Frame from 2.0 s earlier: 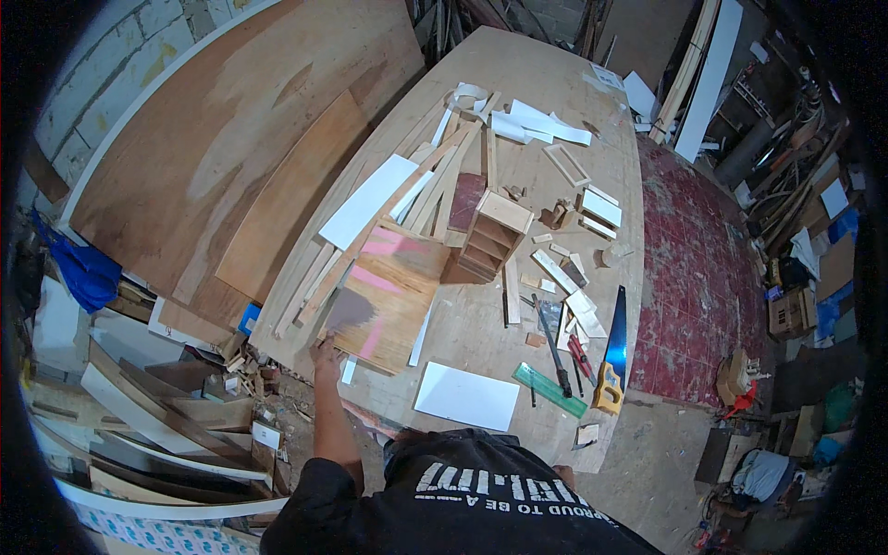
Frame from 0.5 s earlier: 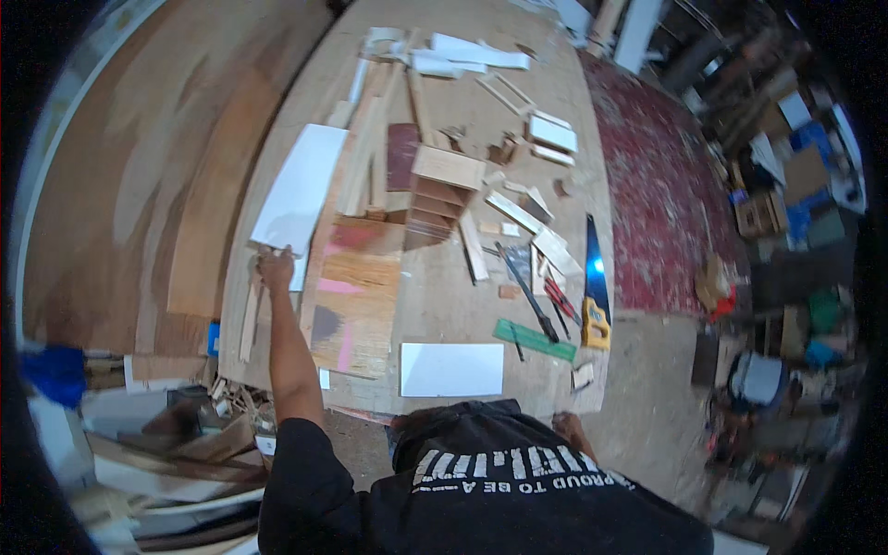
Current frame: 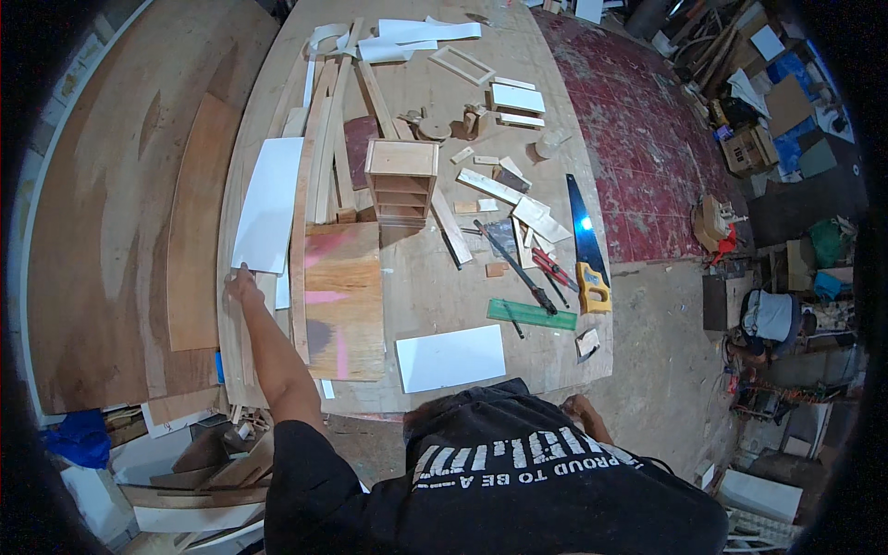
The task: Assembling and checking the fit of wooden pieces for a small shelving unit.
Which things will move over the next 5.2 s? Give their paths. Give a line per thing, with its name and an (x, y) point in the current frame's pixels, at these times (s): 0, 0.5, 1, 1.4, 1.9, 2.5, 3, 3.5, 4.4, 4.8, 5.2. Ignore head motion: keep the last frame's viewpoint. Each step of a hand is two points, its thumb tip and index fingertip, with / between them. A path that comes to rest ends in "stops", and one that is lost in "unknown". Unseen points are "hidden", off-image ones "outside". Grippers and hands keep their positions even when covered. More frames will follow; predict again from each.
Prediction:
small wooden shelving unit: (402, 180) (411, 182) (407, 174) (405, 112) (422, 26) (434, 41) (418, 55) stops
long reddish wooden batten: (302, 208) (302, 208) (302, 208) (302, 208) (302, 208) (302, 208) (302, 208) (302, 208) (306, 234) (302, 254) (302, 254)
left hand: (249, 262)/(236, 267) (442, 223)/(370, 210) (430, 216)/(373, 201) (421, 156)/(358, 142) (437, 63)/(387, 55) (446, 72)/(400, 63) (414, 131)/(379, 116) (301, 346)/(292, 351) (313, 401)/(332, 400) (310, 396)/(337, 398) (308, 407)/(323, 422)
right hand: (558, 407)/(562, 412) (544, 344)/(550, 346) (554, 377)/(559, 377) (554, 373)/(557, 374) (566, 393)/(568, 398) (564, 418)/(565, 422) (552, 419)/(553, 423) (539, 361)/(536, 362) (305, 277)/(297, 238) (303, 273)/(273, 234) (281, 261)/(264, 240)

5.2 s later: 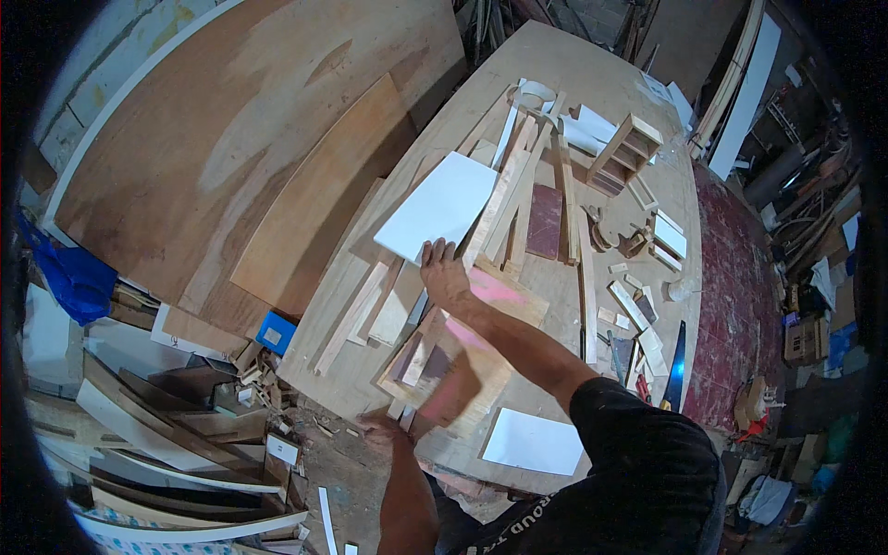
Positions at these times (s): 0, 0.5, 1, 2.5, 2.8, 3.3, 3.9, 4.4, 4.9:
plywood board with one white face: (437, 208) (549, 159) (559, 241) (537, 248) stops
long pale plywood strip: (400, 301) (400, 301) (400, 301) (498, 290) (543, 320) (579, 402) (578, 402) (583, 412) (576, 459)
left hand: (355, 416)/(357, 437) (368, 412)/(391, 423) (370, 411)/(389, 425) (370, 411)/(390, 423) (374, 406)/(395, 419) (363, 404)/(377, 413) (431, 305)/(417, 292) (391, 327)/(367, 314) (520, 396)/(500, 369)
right hand: (430, 272)/(425, 242) (601, 198)/(596, 191) (579, 296)/(568, 287) (517, 269)/(491, 271) (579, 321)/(551, 326) (604, 432)/(590, 423) (593, 481)/(597, 463) (599, 492)/(615, 469) (597, 514)/(619, 486)

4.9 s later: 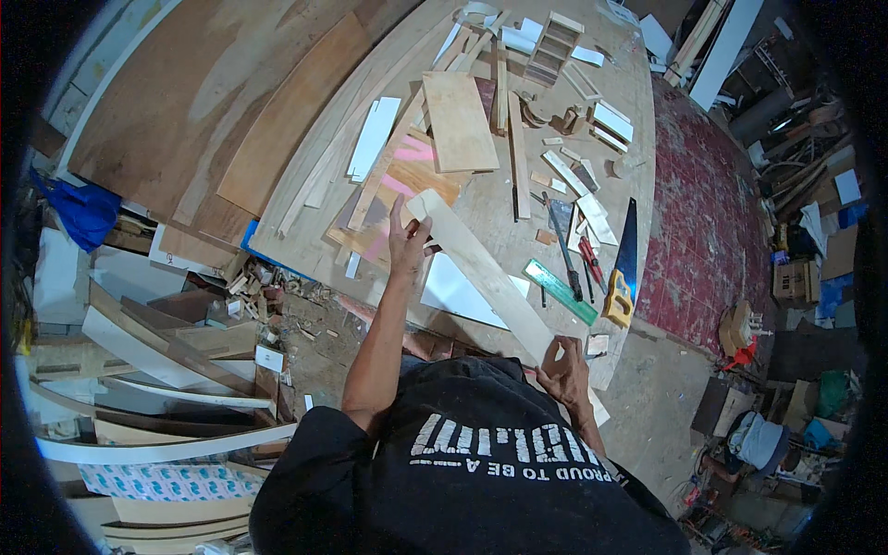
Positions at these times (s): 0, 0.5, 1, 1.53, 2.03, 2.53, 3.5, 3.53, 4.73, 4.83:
plywood panel with pink paint marks: (398, 187) (398, 187) (398, 187) (395, 201) (376, 188) (355, 220) (357, 166) stops
long pale plywood strip: (495, 287) (486, 291) (469, 315) (509, 279) (523, 266) (543, 258) (493, 258) (487, 259) (481, 235) (479, 220)
left hand: (429, 218)/(414, 202) (400, 203)/(384, 185) (348, 256)/(356, 249) (387, 256)/(393, 256) (334, 225)/(339, 219) (283, 278)/(285, 266) (411, 165)/(438, 170) (403, 152)/(434, 154) (371, 102)/(401, 97) (360, 88)/(397, 86)
right hand: (539, 369)/(559, 337) (543, 366)/(562, 345) (545, 339)/(548, 356) (575, 345)/(570, 366) (585, 349)/(581, 374) (597, 346)/(592, 370) (559, 340)/(559, 356) (556, 337)/(557, 353) (568, 324)/(565, 325) (571, 320)/(570, 320)

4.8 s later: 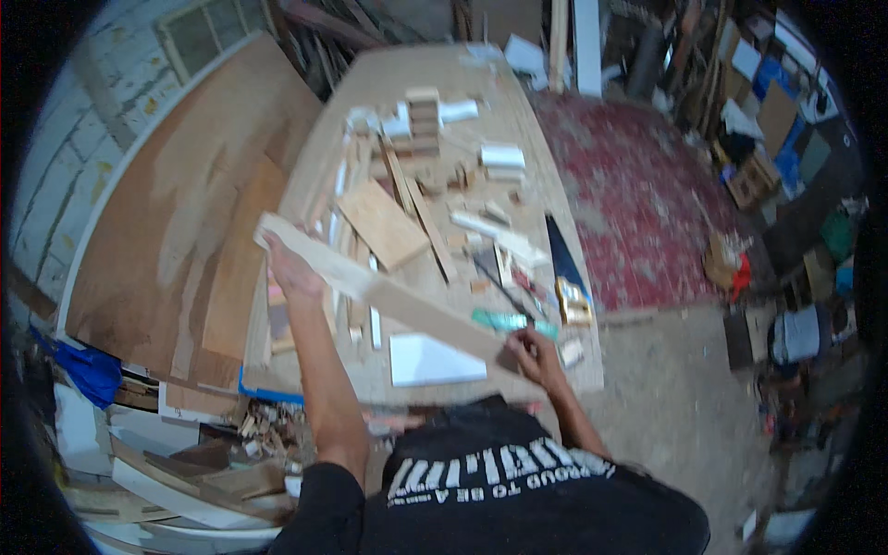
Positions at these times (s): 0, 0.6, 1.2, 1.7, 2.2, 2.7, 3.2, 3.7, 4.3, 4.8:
long pale plywood strip: (393, 298) (397, 316) (396, 297) (397, 288) (453, 306) (574, 325) (566, 359) (522, 432) (527, 403) (563, 397)
left hand: (265, 235)/(291, 222) (231, 252)/(257, 234) (269, 255)/(294, 217) (270, 242)/(293, 198) (336, 234)/(393, 199) (582, 282)/(549, 255) (488, 276)/(466, 268) (384, 385)/(372, 382) (531, 364)/(509, 344) (601, 363)/(594, 350)
right hand: (510, 342)/(512, 342) (512, 345)/(509, 335) (525, 351)/(520, 348) (532, 362)/(525, 357) (568, 396)/(561, 390) (608, 393)/(584, 407) (642, 378)/(611, 400) (645, 443)/(627, 437) (609, 453)/(603, 444) (664, 349)/(659, 332)

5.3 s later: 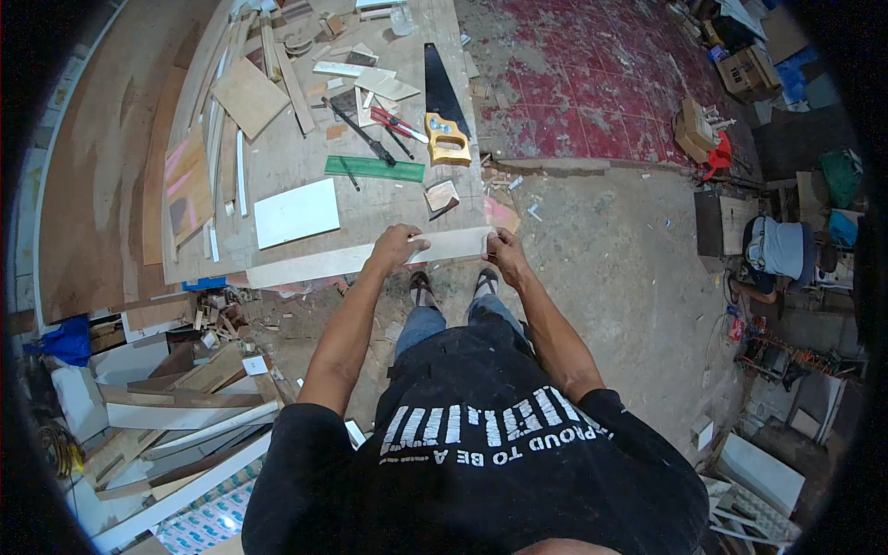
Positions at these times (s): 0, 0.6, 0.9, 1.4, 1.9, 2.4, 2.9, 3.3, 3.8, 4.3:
long pale plywood strip: (369, 258) (364, 252) (351, 265) (325, 269) (338, 296) (346, 302) (344, 293) (335, 265) (343, 260) (344, 260)
left hand: (426, 245)/(419, 236) (397, 260)/(395, 229) (371, 270)/(368, 240) (334, 269)/(316, 261) (338, 273)/(323, 264) (345, 274)/(330, 261) (329, 251)/(323, 244) (324, 231)/(315, 226) (334, 222)/(328, 216) (335, 224)/(327, 216)
right hand: (489, 232)/(483, 232) (483, 227)/(487, 226) (461, 218)/(468, 215) (468, 242)/(472, 237) (496, 266)/(499, 262) (503, 267)/(507, 263) (509, 270)/(512, 266) (518, 278)/(520, 274) (524, 288)/(528, 285) (523, 292)/(526, 288)

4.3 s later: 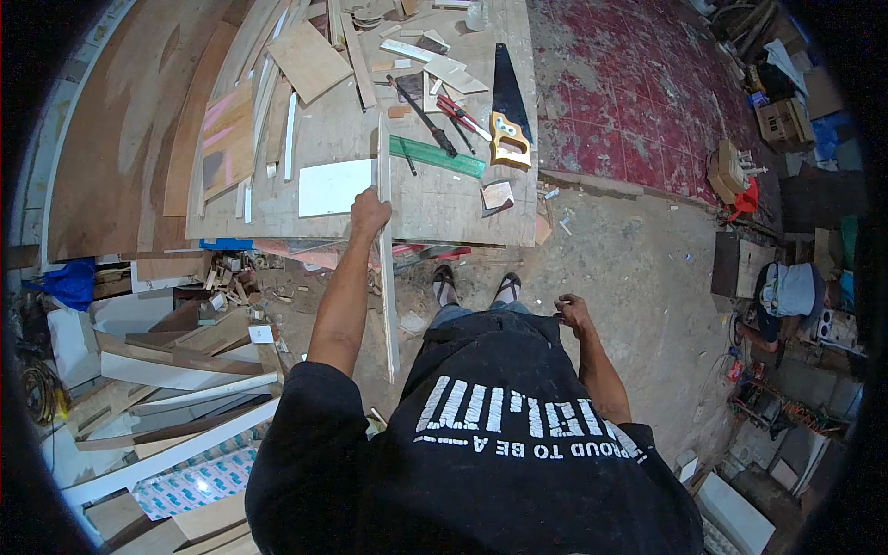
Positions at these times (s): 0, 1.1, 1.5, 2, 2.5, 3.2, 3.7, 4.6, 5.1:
long pale plywood strip: (386, 243) (383, 244) (384, 244) (384, 245) (408, 253) (443, 248) (438, 238) (426, 242) (435, 242)
green plastic ruler: (437, 155) (437, 155) (437, 155) (437, 155) (437, 155) (437, 155) (437, 155) (413, 115) (559, 233)
left hand: (383, 205)/(375, 195) (385, 206)/(379, 193) (386, 204)/(380, 194) (385, 204)/(378, 193) (416, 233)/(411, 218) (477, 250)/(480, 239) (491, 249)/(493, 220) (488, 249)/(489, 227) (499, 243)/(504, 214)
right hand: (554, 301)/(557, 298) (555, 308)/(559, 305) (554, 312)/(558, 310) (551, 318)/(554, 316) (542, 303)/(549, 296) (552, 233)/(563, 216) (554, 214)/(563, 198) (419, 144)/(424, 118) (552, 262)/(570, 245)

